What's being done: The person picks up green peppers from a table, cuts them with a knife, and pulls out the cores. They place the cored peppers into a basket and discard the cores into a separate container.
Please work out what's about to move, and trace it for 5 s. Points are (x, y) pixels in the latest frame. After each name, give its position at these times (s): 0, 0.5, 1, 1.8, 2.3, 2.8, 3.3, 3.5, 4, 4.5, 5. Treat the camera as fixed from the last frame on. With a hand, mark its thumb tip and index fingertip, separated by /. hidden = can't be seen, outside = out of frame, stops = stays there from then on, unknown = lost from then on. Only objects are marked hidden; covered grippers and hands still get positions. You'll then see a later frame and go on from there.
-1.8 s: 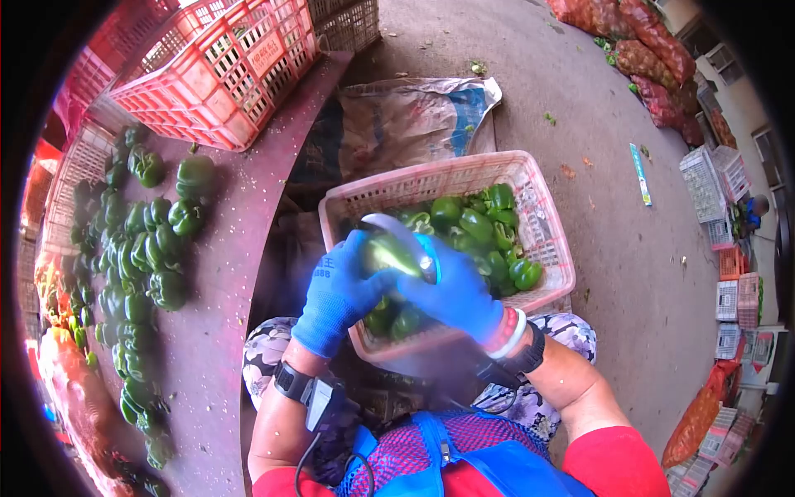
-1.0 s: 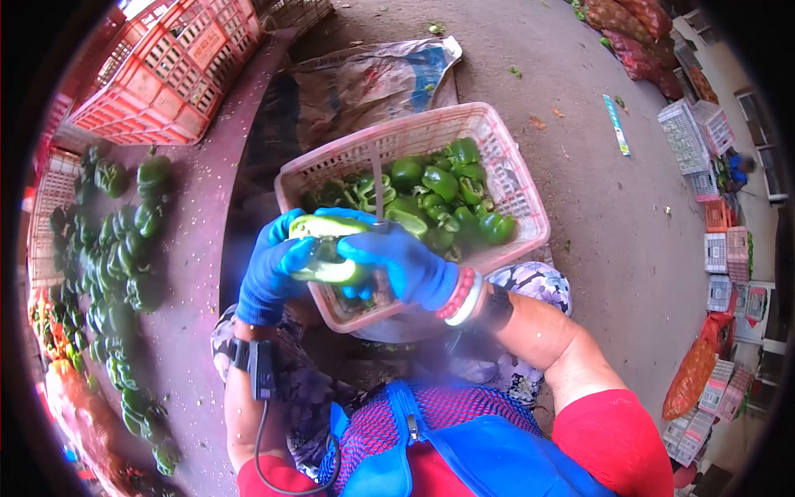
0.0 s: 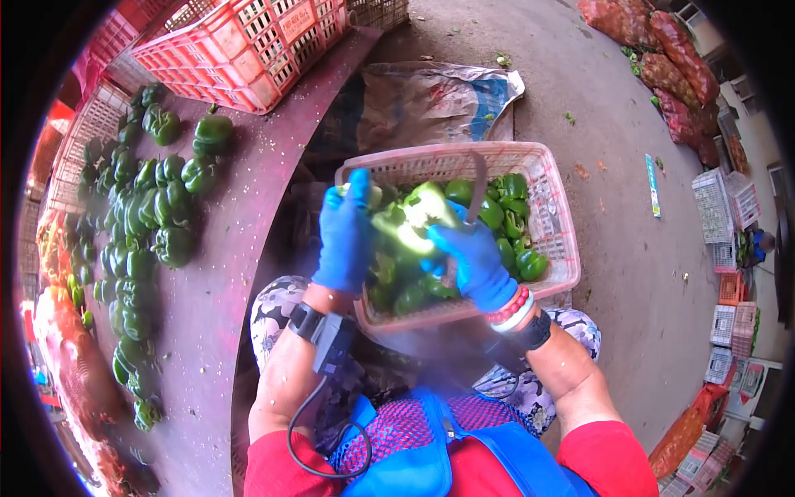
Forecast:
curved knife: (476, 209) (452, 203) (436, 200) (436, 195) (432, 198) (427, 198) (430, 197) (430, 200) (476, 163) (442, 189) (431, 183)
green bell pepper: (400, 219) (419, 212) (416, 226) (407, 234) (391, 218) (399, 243) (395, 236) (402, 246) (332, 241) hidden hidden
left hand: (360, 178)/(362, 193) (391, 183)/(418, 199) (428, 241)/(419, 230) (385, 247)/(411, 212) (390, 235)/(396, 204) (399, 255)/(395, 236) (393, 250)/(395, 232) (398, 259)/(401, 239) (326, 254)/(343, 218) (207, 459)/(209, 461) (146, 410)/(136, 403)
right hand: (439, 228)/(430, 205) (442, 229)/(448, 197) (426, 228)/(436, 217) (421, 232)/(410, 214) (402, 229)/(403, 177) (399, 222)/(399, 225) (404, 217)/(393, 225) (412, 224)/(399, 232) (451, 194)/(442, 197) (437, 206)/(438, 207) (429, 195)/(424, 204)

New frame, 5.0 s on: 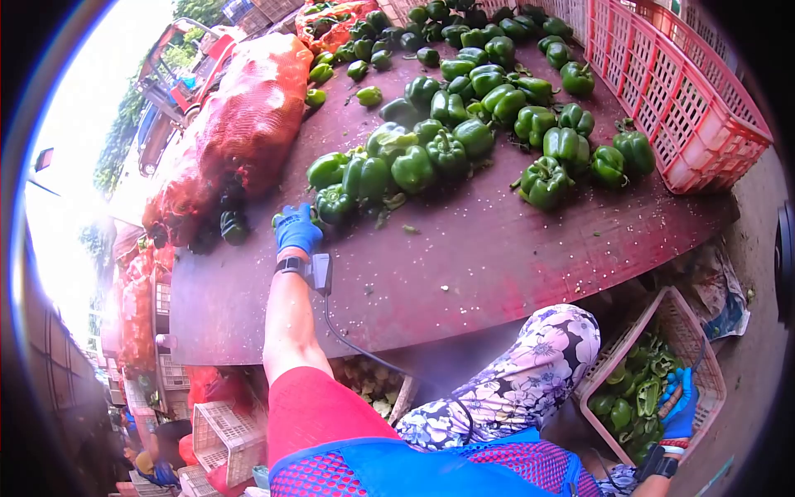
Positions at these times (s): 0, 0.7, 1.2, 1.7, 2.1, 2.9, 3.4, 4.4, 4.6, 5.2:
curved knife: (696, 365) (715, 385) (704, 383) (712, 393) (715, 408) (705, 397) (716, 404) (702, 392) (705, 398) (720, 403)
green bell pepper: (304, 220) (666, 364) (690, 384) (702, 379) (691, 382) (690, 398) (698, 387) (700, 367) (698, 362) (701, 401)
left hand: (311, 228)/(306, 211) (656, 358)/(668, 344) (681, 384)/(687, 379) (697, 380)/(706, 377) (697, 339)/(692, 350) (683, 408)/(702, 394) (713, 371)/(705, 373) (696, 373)/(694, 365) (692, 370)/(691, 357) (702, 404)/(692, 407)
right hand: (689, 370)/(680, 370) (683, 426)/(716, 355) (683, 392)/(693, 374) (703, 386)/(703, 376) (695, 404)/(711, 386) (688, 404)/(697, 386) (704, 403)/(703, 396) (687, 404)/(680, 405) (695, 401)/(704, 396) (707, 401)/(701, 397)

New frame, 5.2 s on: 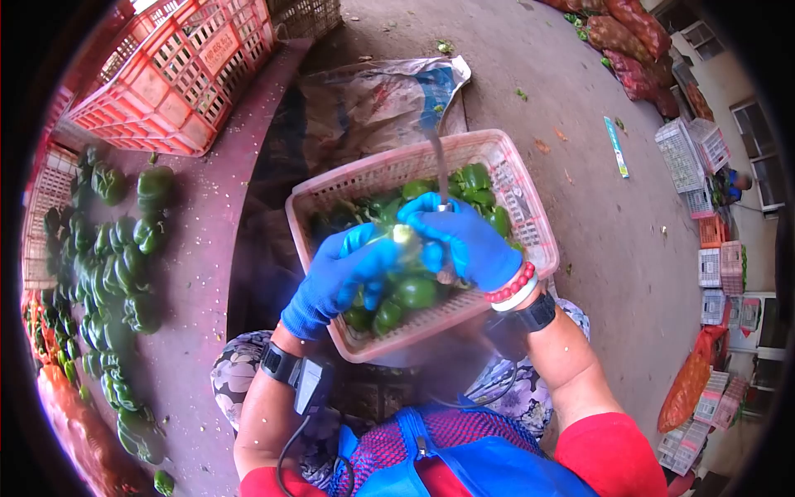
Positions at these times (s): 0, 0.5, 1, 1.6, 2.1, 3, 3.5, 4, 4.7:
curved knife: (442, 186) (428, 178) (389, 204) (388, 198) (259, 328) (427, 210) (477, 186) (450, 206) (415, 215)
green bell pepper: (400, 236) (192, 318) hidden hidden hidden hidden hidden hidden hidden
small light green bell pepper: (163, 482) (163, 482) (163, 482) (170, 489) (191, 353) (389, 240) (424, 204) (410, 219) (401, 230)
left hand: (393, 244)/(388, 263) (176, 339)/(205, 332) (187, 495)/outside (168, 484)/(169, 493) (200, 376)/(179, 317) (366, 262)/(371, 225) (406, 238)/(396, 195) (394, 239)/(381, 226) (399, 249)/(390, 246)
right hand: (411, 221)/(404, 226) (420, 200)/(410, 204) (385, 192)/(373, 193) (385, 204)/(381, 209) (256, 319)/(244, 320) (396, 247)/(377, 223) (444, 208)/(427, 190) (415, 235)/(422, 193) (402, 246)/(411, 232)

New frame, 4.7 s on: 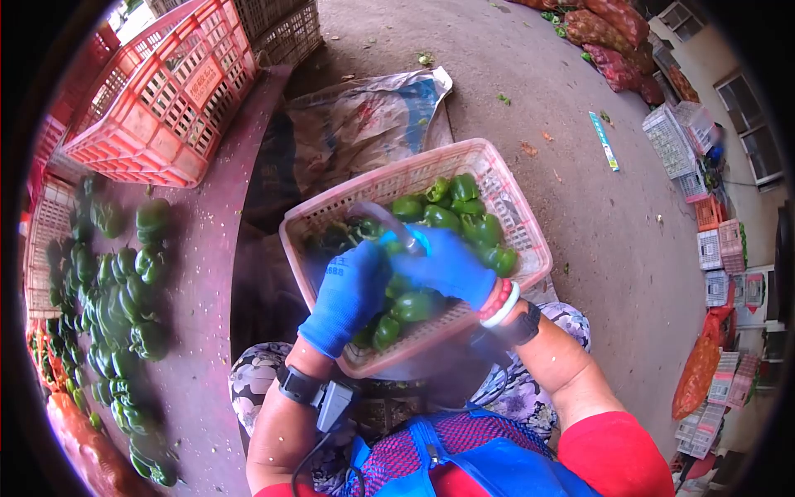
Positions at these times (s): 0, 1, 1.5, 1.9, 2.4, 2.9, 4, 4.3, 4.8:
curved knife: (400, 232) (425, 202) (480, 196) (524, 204) (543, 212) (535, 219) (582, 221) stops
small light green bell pepper: (388, 248) (362, 237) hidden hidden hidden hidden hidden hidden hidden
left hand: (388, 267)/(379, 264) (348, 246)/(364, 252) (202, 461)/(192, 454) (417, 292)/(429, 272) (356, 246)/(339, 225) (374, 241)/(341, 226) (479, 277)/(482, 255) (479, 279)/(475, 259) (484, 271)/(483, 254)
right hand: (390, 264)/(399, 249) (416, 229)/(415, 229) (466, 191)/(456, 198) (512, 201)/(500, 202) (537, 215)/(525, 215) (529, 225)/(520, 225) (577, 226)/(565, 222) stops

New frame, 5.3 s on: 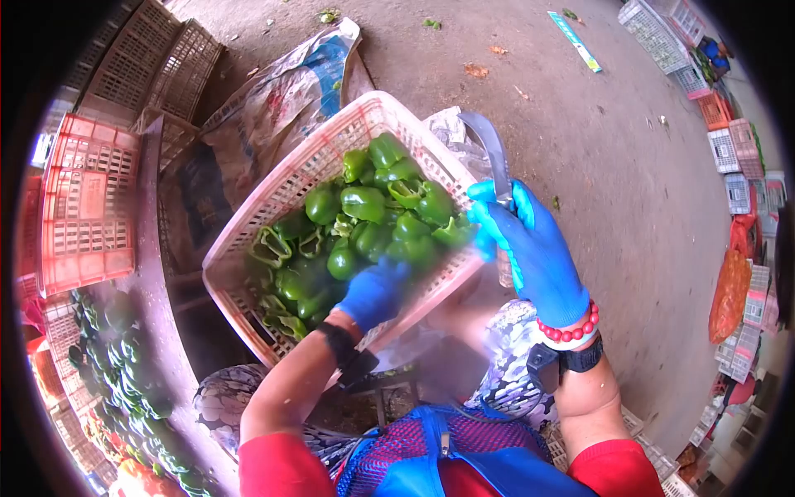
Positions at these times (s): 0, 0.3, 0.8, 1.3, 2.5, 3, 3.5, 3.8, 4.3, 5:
curved knife: (502, 189) (497, 184) (458, 192) (433, 201) (434, 221) (393, 205) (229, 283) (187, 350) (238, 290) (245, 310)
large green bell pepper: (155, 400) (155, 400) (155, 400) (155, 400) (155, 400) (155, 400) (153, 406) (167, 382) (242, 300) (246, 286)
left hand: (403, 289)/(406, 271) (415, 265)/(419, 255) (295, 256)/(270, 240) (294, 248)/(278, 244) (346, 328)/(331, 293) (201, 356)/(185, 337) (149, 403)/(138, 403) (149, 404)/(153, 371) (219, 338)/(225, 294) (239, 320)/(232, 292)
right hand: (486, 203)/(478, 201) (478, 203)/(469, 191) (442, 219)/(435, 203) (420, 228)/(421, 218) (428, 245)/(434, 227) (377, 203)/(370, 203) (224, 294)/(230, 294) (194, 387)/(184, 349) (227, 345)/(222, 280) (260, 291)/(227, 259)

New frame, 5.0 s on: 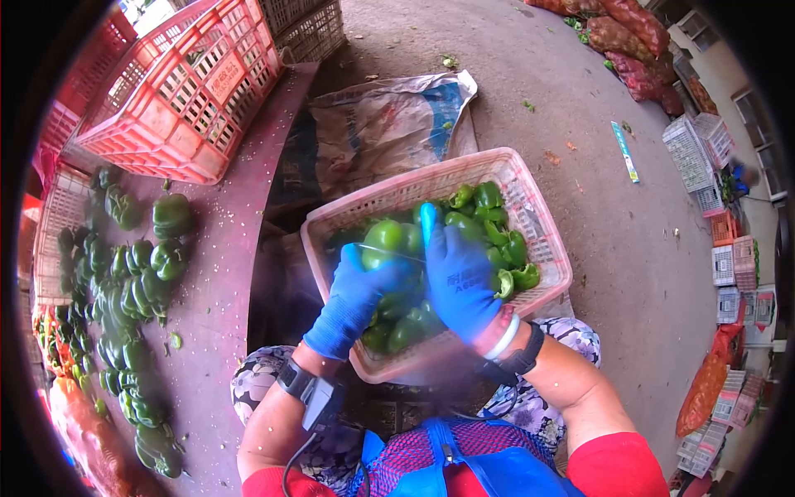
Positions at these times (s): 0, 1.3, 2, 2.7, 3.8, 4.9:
curved knife: (416, 260) (473, 239) (440, 251) (457, 241) (481, 214) (469, 206)
large green bell pepper: (390, 246) (419, 246) (411, 257) (410, 277) (296, 244) hidden
small green pepper scrap: (175, 340) (175, 340) (175, 340) (175, 340) (175, 340) (195, 308)
left hand: (400, 268)/(384, 244) (385, 256)/(393, 239) (408, 271)/(402, 236) (404, 266)/(402, 258) (302, 251)/(301, 250) (197, 311)/(195, 301)
right hand: (437, 249)/(432, 210) (481, 215)/(444, 208) (418, 277)/(417, 234) (436, 263)/(405, 255) (467, 234)/(476, 208) (464, 180)/(445, 185)

